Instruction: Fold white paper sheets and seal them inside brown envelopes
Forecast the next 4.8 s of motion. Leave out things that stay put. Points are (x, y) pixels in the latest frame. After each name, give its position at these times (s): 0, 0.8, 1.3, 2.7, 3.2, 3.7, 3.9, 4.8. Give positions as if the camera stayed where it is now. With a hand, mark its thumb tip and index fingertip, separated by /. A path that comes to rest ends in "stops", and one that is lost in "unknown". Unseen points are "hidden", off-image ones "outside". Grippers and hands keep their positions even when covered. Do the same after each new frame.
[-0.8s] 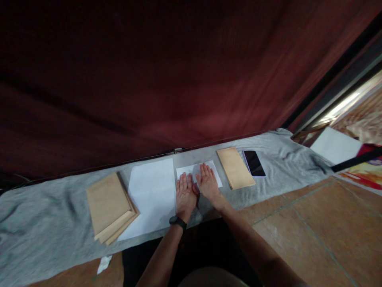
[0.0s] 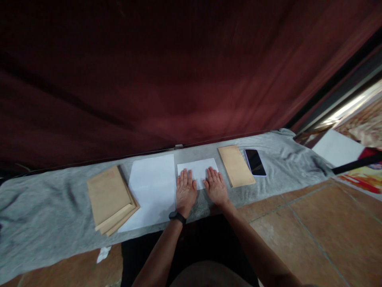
left hand: (194, 182)/(190, 171) (199, 194)/(196, 182) (196, 195)/(187, 183) (193, 183)/(185, 173) (198, 179)/(198, 167) (193, 174)/(188, 164) (191, 174)/(185, 164) (209, 189)/(200, 175)
right hand: (205, 182)/(207, 170) (201, 191)/(200, 179) (209, 189)/(214, 176) (209, 179)/(215, 169) (198, 175)/(197, 167) (202, 170)/(207, 161) (208, 170)/(214, 161) (213, 175)/(215, 178)

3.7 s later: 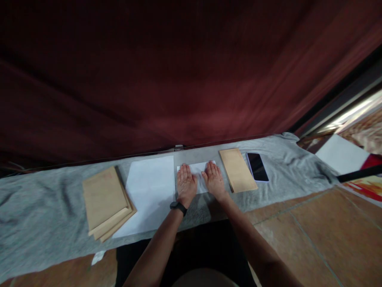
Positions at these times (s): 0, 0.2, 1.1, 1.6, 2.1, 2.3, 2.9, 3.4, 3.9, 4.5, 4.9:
folded white paper sheet: (198, 177) (198, 177) (198, 177) (199, 166) (200, 183) stops
left hand: (193, 177)/(188, 166) (191, 178)/(185, 167) (209, 194)/(200, 179) (197, 180)/(201, 177) (198, 196)/(198, 197) (198, 203)/(203, 205) (204, 208)/(205, 192) (201, 207)/(198, 192) (198, 205)/(190, 192) (201, 199)/(202, 185) (199, 197)/(192, 184)
right hand: (203, 174)/(208, 164) (209, 174)/(215, 164) (215, 180)/(216, 182) (209, 180)/(204, 178) (215, 199)/(210, 193) (214, 200)/(209, 194) (201, 206)/(199, 191) (204, 204)/(208, 189) (211, 202)/(220, 187) (202, 196)/(201, 184) (206, 194)/(212, 181)

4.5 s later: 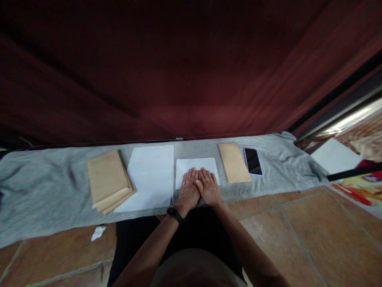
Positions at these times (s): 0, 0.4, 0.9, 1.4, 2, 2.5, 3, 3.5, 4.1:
left hand: (197, 185)/(199, 173) (195, 184)/(189, 172) (194, 184)/(192, 171) (195, 177)/(197, 166) (190, 176)/(184, 165) (198, 177)/(199, 166) (196, 172)/(193, 161) (192, 173)/(186, 162) (199, 184)/(200, 173)
right hand: (197, 183)/(198, 172) (201, 181)/(208, 171) (201, 180)/(205, 169) (196, 176)/(198, 166) (203, 175)/(211, 165) (198, 173)/(198, 164) (199, 168)/(200, 160) (205, 171)/(213, 162) (209, 177)/(215, 168)

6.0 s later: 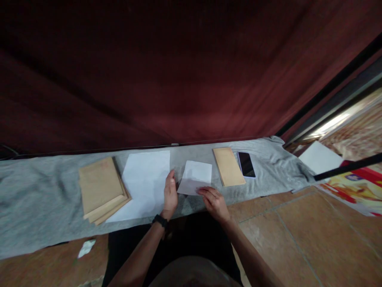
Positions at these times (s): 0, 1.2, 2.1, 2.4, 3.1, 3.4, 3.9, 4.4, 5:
folded white paper sheet: (195, 178) (198, 185) (196, 184) (197, 182) (197, 181) stops
left hand: (171, 181)/(173, 172) (199, 192)/(202, 182) (186, 198)/(185, 193) (184, 190)/(181, 183) (183, 187)/(183, 180) (184, 184)/(183, 178) stops
right hand: (204, 197)/(197, 193) (213, 204)/(207, 199) (210, 192)/(210, 194) (210, 188)/(210, 189) (210, 184)/(211, 187) (209, 182)/(211, 183) (209, 178)/(212, 179) (208, 175)/(212, 176) (204, 178)/(205, 173)

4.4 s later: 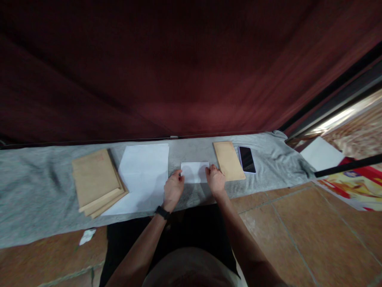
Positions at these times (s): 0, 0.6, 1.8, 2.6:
left hand: (182, 177)/(182, 172) (182, 177)/(182, 171) (199, 182)/(194, 170) (192, 184)/(190, 172)
right hand: (208, 170)/(211, 171) (204, 173)/(205, 167) (197, 180)/(198, 170) (201, 179)/(203, 168)

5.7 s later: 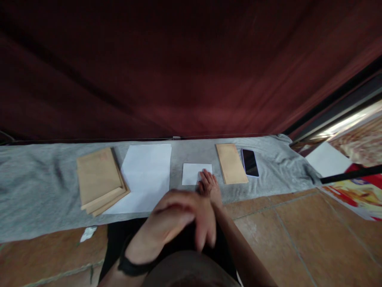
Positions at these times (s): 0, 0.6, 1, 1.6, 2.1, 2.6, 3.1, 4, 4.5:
left hand: (199, 190)/(207, 192) (199, 177)/(195, 165) (190, 177)/(186, 165) (190, 178)/(186, 166) (196, 187)/(198, 174) (194, 190)/(189, 175) (193, 189)/(185, 175) (193, 187)/(188, 176) (185, 180)/(183, 170)
right hand: (201, 183)/(201, 173) (202, 178)/(202, 167) (206, 176)/(209, 166) (203, 183)/(208, 172) (204, 186)/(205, 174) (204, 190)/(210, 176) (205, 192)/(210, 179) stops

